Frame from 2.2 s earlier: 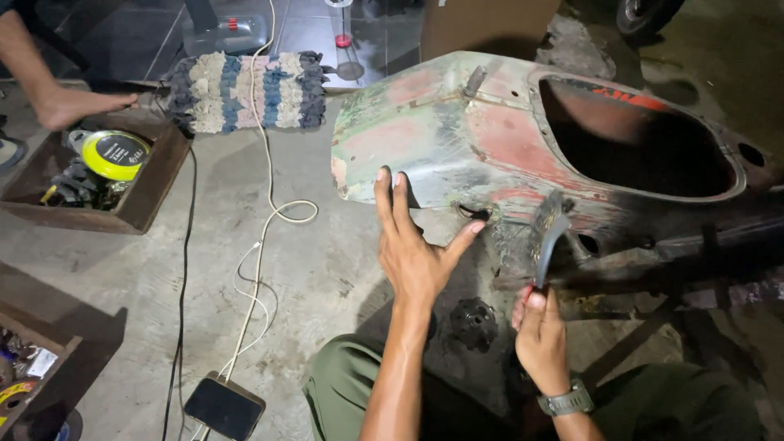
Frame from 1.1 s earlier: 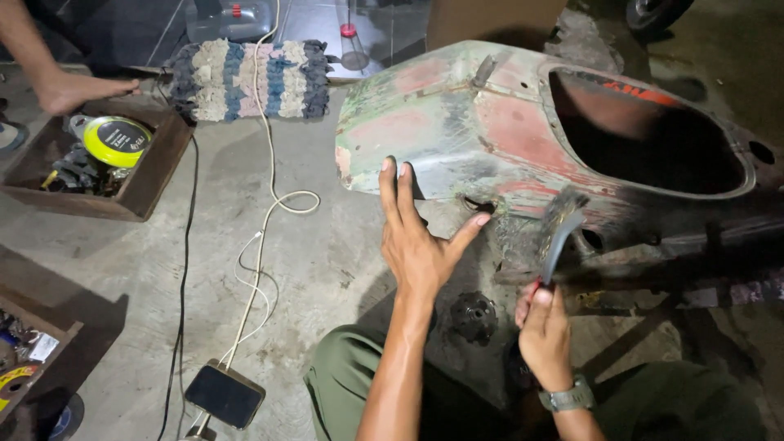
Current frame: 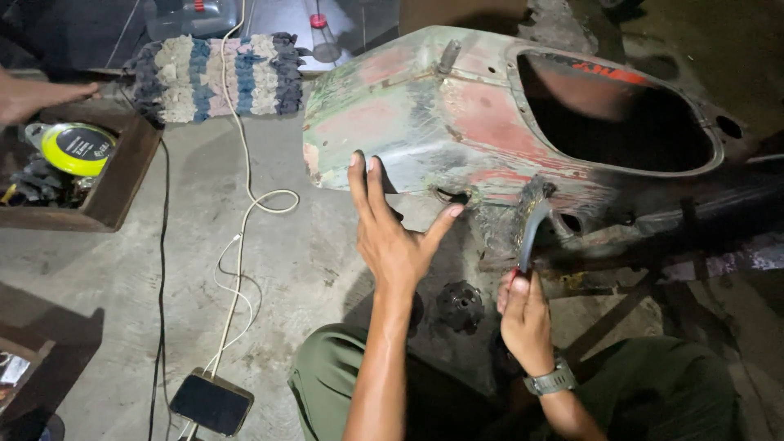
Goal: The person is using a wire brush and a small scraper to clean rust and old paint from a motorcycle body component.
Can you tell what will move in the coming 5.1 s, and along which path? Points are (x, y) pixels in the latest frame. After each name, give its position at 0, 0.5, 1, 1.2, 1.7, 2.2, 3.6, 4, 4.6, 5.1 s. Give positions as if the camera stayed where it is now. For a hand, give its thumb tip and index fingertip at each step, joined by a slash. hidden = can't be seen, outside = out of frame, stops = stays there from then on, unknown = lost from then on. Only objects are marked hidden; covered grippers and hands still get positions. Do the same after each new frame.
wire brush with red handle: (528, 239) (524, 241) (525, 237) (527, 231) (521, 245) (524, 244) (530, 227) (525, 225) (517, 242) (512, 249)

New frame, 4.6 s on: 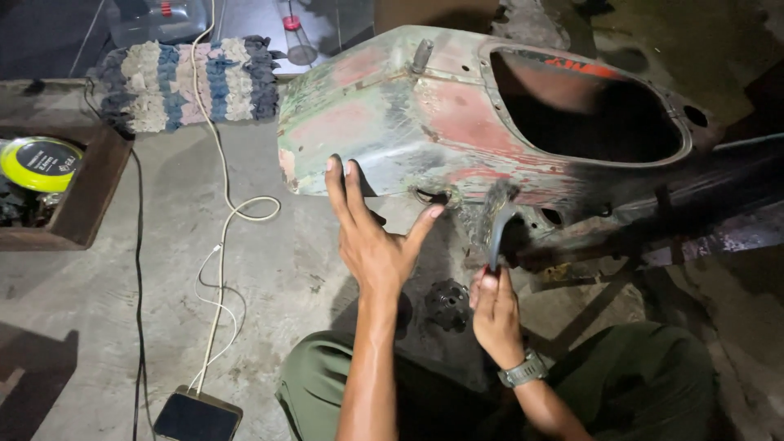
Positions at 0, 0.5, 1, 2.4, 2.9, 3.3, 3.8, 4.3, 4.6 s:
wire brush with red handle: (496, 239) (492, 246) (490, 235) (480, 224) (478, 235) (476, 233) (480, 244) (480, 232) (477, 240)
right hand: (487, 278)/(476, 279) (484, 281)/(474, 287) (483, 273)/(473, 275) (475, 262)/(464, 265) (471, 272)/(465, 266) (476, 269)/(465, 276) stops

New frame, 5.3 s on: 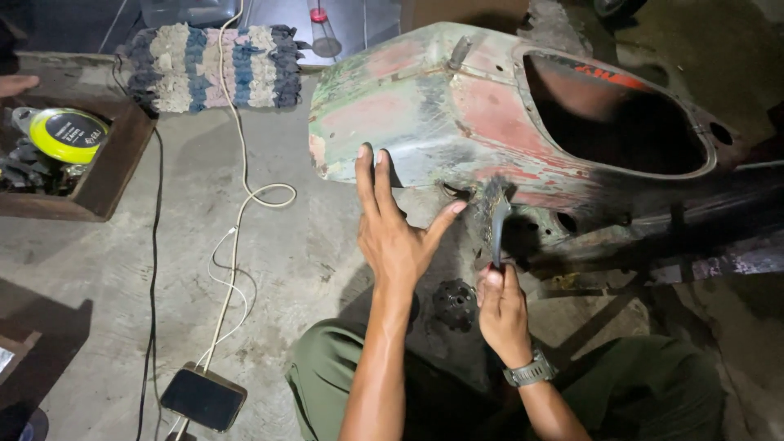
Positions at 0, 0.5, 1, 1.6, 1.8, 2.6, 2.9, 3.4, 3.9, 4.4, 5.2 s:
wire brush with red handle: (496, 236) (496, 241) (496, 232) (499, 232) (501, 230) (503, 230) (504, 236) (501, 225) (503, 224) (505, 237) (517, 236)
right hand: (493, 275)/(481, 278) (492, 279)/(479, 283) (495, 272)/(482, 274) (496, 269)/(480, 277) (497, 266)/(479, 274) (495, 267)/(483, 269) (496, 273)/(484, 276) (499, 262)/(481, 268) (499, 261)/(481, 268) (499, 274)/(486, 278) (512, 274)/(492, 277)

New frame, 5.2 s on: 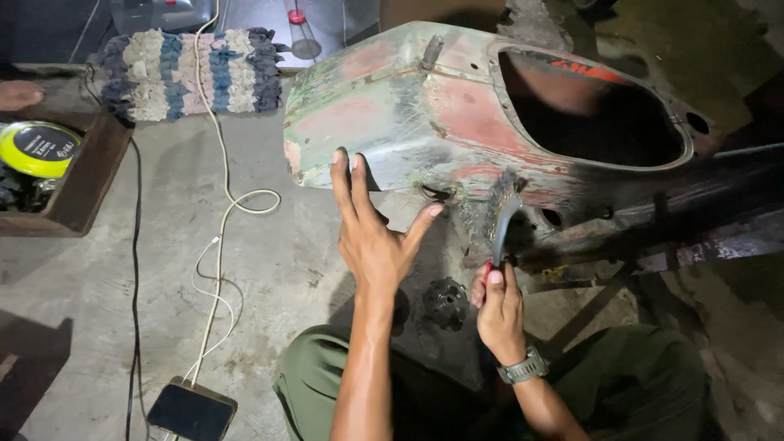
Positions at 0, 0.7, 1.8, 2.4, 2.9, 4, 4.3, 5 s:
wire brush with red handle: (500, 234) (508, 230) (504, 244) (506, 232) (494, 242) (499, 244) (485, 244) (482, 241)
left hand: (442, 203)/(354, 161) (441, 203)/(354, 160) (443, 203)/(353, 161) (444, 201)/(354, 160) (442, 202)/(352, 160) (427, 194)/(360, 158) (434, 195)/(355, 157) (436, 198)/(357, 160)
right hand: (496, 273)/(477, 276) (498, 265)/(483, 270) (488, 280)/(473, 287) (494, 270)/(480, 277) (487, 282)/(478, 281) (505, 287)/(492, 273) (495, 287)/(486, 273) (495, 274)/(492, 260)

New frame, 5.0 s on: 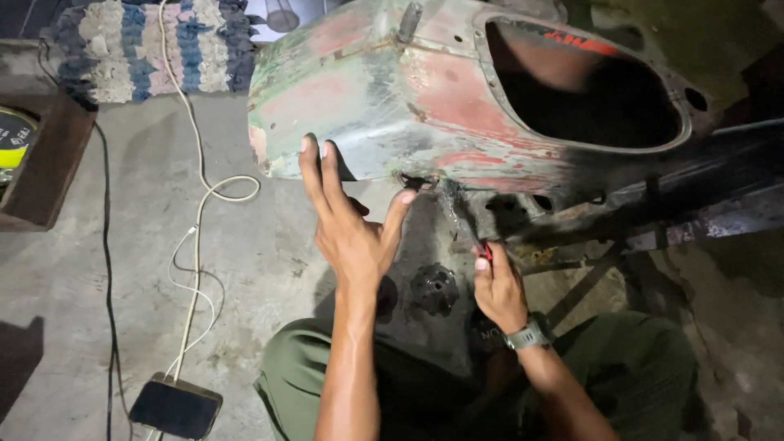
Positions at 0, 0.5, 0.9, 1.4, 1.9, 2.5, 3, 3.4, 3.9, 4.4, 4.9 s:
wire brush with red handle: (468, 228) (481, 220) (486, 218) (476, 221) (508, 218) (498, 217) (525, 223) (547, 222) (558, 218) (529, 214) (513, 207)
left hand: (414, 187)/(323, 148) (417, 184)/(329, 144) (419, 184)/(327, 144) (421, 183)/(334, 141) (419, 181)/(337, 140) (419, 178)/(338, 136) (427, 179)/(338, 135) (426, 180)/(339, 136) (428, 180)/(336, 135) (430, 179)/(341, 135) (427, 173)/(335, 134)
right hand: (482, 262)/(479, 247) (494, 245)/(493, 236) (495, 238)/(497, 229) (488, 240)/(491, 228) (517, 236)/(518, 227) (509, 240)/(512, 227) (540, 243)/(547, 233) (578, 244)/(588, 237) (591, 228)/(609, 232) (574, 224)/(584, 210) (559, 212)/(576, 210)

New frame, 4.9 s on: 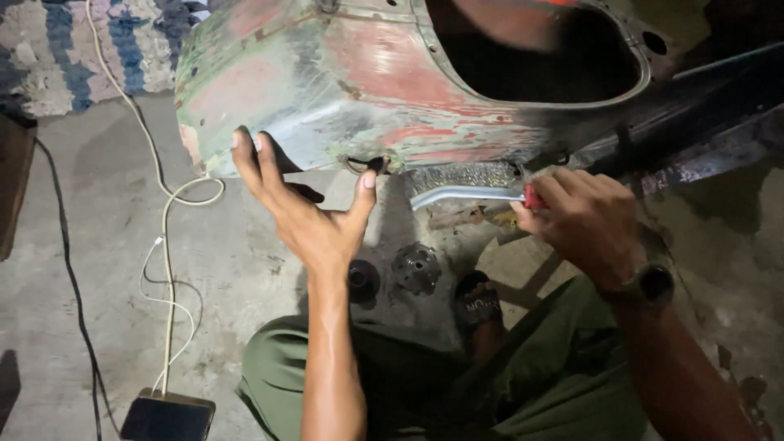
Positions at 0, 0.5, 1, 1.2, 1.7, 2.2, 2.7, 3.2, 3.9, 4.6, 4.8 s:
wire brush with red handle: (478, 191) (498, 196) (515, 195) (474, 193) (471, 193) (477, 193) (498, 193) (505, 194) (465, 187) (497, 192) (459, 188)
right hand: (525, 192)/(540, 189) (546, 197)/(563, 196) (556, 205)/(584, 197) (516, 197)/(538, 189) (510, 199)/(532, 185) (512, 199)/(536, 184) (540, 198)/(556, 182) (543, 201)/(590, 201) (503, 192)/(540, 192) (530, 200)/(582, 201) (490, 194)/(527, 185)

